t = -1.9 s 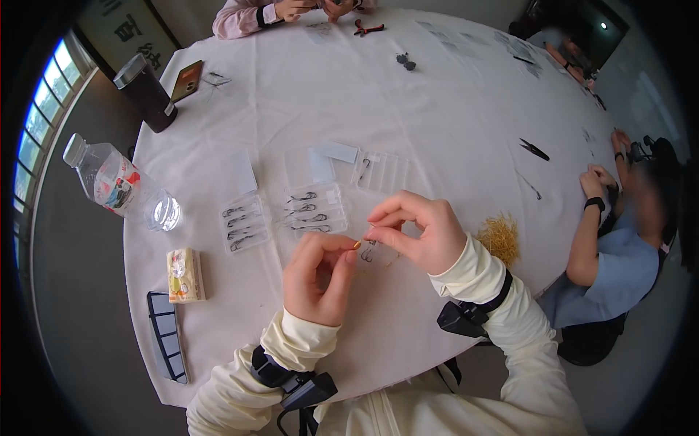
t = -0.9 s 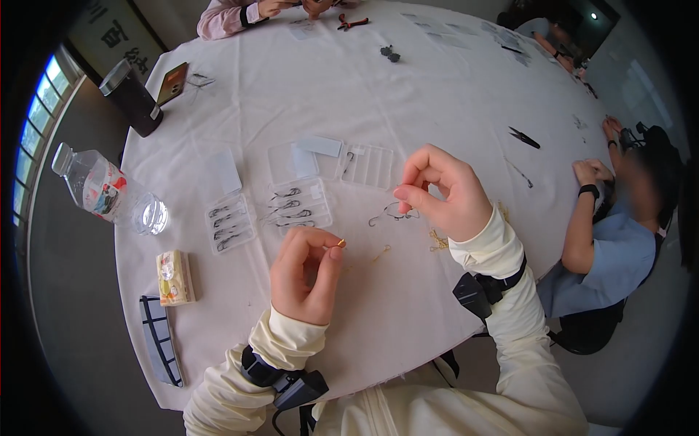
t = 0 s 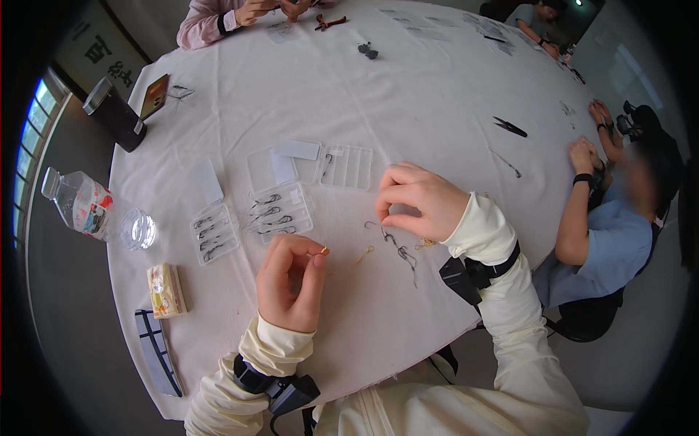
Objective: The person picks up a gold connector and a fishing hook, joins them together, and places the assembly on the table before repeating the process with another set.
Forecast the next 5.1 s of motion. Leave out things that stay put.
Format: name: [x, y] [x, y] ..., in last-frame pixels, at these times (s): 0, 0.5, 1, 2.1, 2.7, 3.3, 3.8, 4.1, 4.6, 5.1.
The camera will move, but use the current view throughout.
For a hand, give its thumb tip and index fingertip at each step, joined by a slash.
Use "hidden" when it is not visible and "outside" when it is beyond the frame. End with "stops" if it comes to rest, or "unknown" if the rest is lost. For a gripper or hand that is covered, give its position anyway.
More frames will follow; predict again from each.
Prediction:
small gold connector: [324, 251] [326, 251] [324, 251] hidden hidden hidden hidden hidden [355, 270] [355, 268]
tangled bunch of dark fishing hooks: [394, 242] [386, 264] [362, 227] [373, 225] [373, 228] [365, 235] stops
dark fishing hook with short line: hidden hidden hidden hidden hidden hidden [381, 195] [325, 170] [329, 166] [333, 161]
left hand: [317, 258]/[318, 256] [319, 258]/[320, 256] [317, 258]/[318, 256] [351, 289]/[363, 277] [352, 286]/[362, 282] [349, 292]/[364, 277] [347, 279]/[359, 275] [339, 278]/[347, 268] [335, 275]/[343, 268] [334, 275]/[342, 268]
right hand: [389, 224]/[391, 219] [396, 252]/[396, 245] [394, 208]/[395, 204] [393, 205]/[389, 200] [383, 212]/[388, 211] [370, 201]/[376, 195] [380, 207]/[381, 203] [335, 166]/[334, 165] [333, 165]/[335, 163] [353, 193]/[357, 180]

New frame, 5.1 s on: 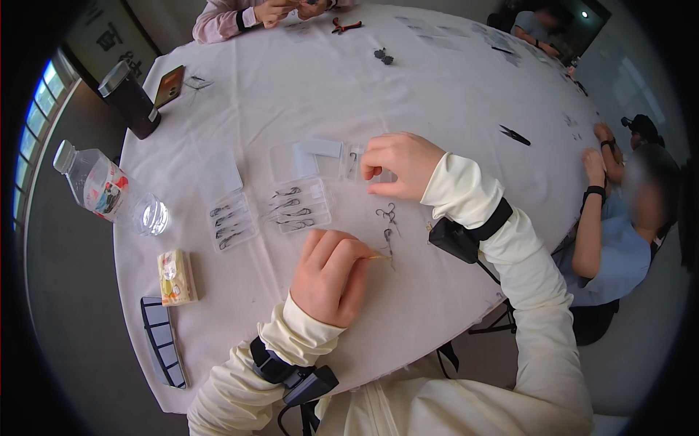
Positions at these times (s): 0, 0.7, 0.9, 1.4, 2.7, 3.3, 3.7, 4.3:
small gold connector: [377, 256] [376, 257] [375, 257] [376, 257] [348, 237] [343, 233] [345, 235] [356, 242]
dark fishing hook with short line: [355, 157] hidden hidden hidden [384, 191] [355, 239] [357, 240] [360, 242]
clear plastic compartment box with open lid: [348, 159] [349, 161] [348, 161] [469, 118] [478, 124] [478, 124] [478, 124] hidden
left hand: [355, 263]/[365, 255] [355, 264]/[365, 257] [353, 266]/[363, 258] [354, 264]/[362, 258] [339, 247]/[340, 243] [341, 245]/[338, 242] [342, 245]/[338, 243] [346, 253]/[351, 240]
right hand: [372, 188]/[376, 176] [355, 182]/[359, 175] [357, 176]/[356, 170] [480, 127]/[482, 127] [390, 186]/[388, 183] [370, 232]/[373, 221] [364, 232]/[369, 223] [372, 231]/[370, 225]

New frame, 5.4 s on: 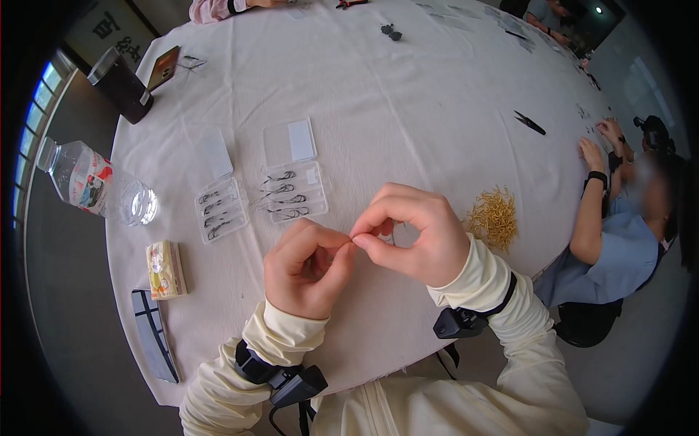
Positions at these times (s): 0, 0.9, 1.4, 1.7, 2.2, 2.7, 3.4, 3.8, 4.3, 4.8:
dark fishing hook with short line: hidden [353, 250] [351, 249] [346, 247] [350, 247] [354, 247] [336, 233] [352, 243] [345, 233] [341, 230]
left hand: [347, 249]/[346, 250] [345, 243]/[342, 246] [344, 242]/[341, 245] [338, 238]/[336, 240] [349, 243]/[343, 240] [338, 238]/[337, 236] [323, 228]/[324, 226] [342, 244]/[338, 241] [325, 231]/[320, 233] [334, 235]/[331, 237]
right hand: [363, 240]/[364, 233] [362, 233]/[363, 229] [360, 232]/[361, 227] [360, 237]/[363, 231] [359, 235]/[369, 228] [369, 233]/[370, 230] [355, 237]/[347, 258] [354, 232]/[347, 261] [363, 228]/[372, 226] [354, 234]/[371, 235]

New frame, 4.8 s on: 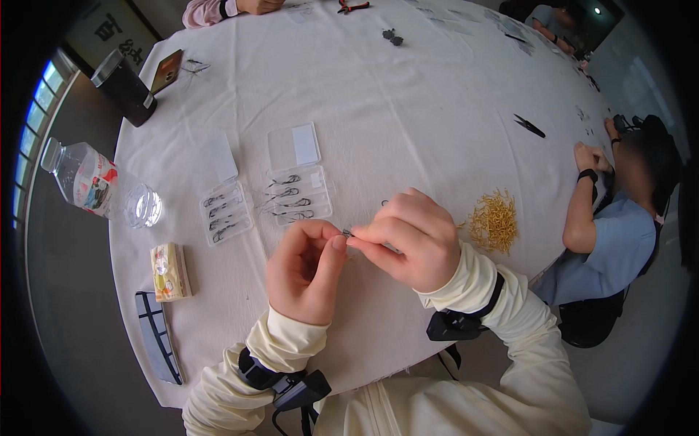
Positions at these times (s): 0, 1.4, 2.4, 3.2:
dark fishing hook with short line: [346, 233] [366, 232] [351, 241] [349, 242]
left hand: [339, 238]/[336, 239] [353, 248]/[351, 247] [322, 230]/[329, 224] [322, 229]/[327, 227]
right hand: [358, 237]/[376, 238] [367, 246]/[394, 240] [367, 249]/[363, 231] [371, 260]/[367, 257]

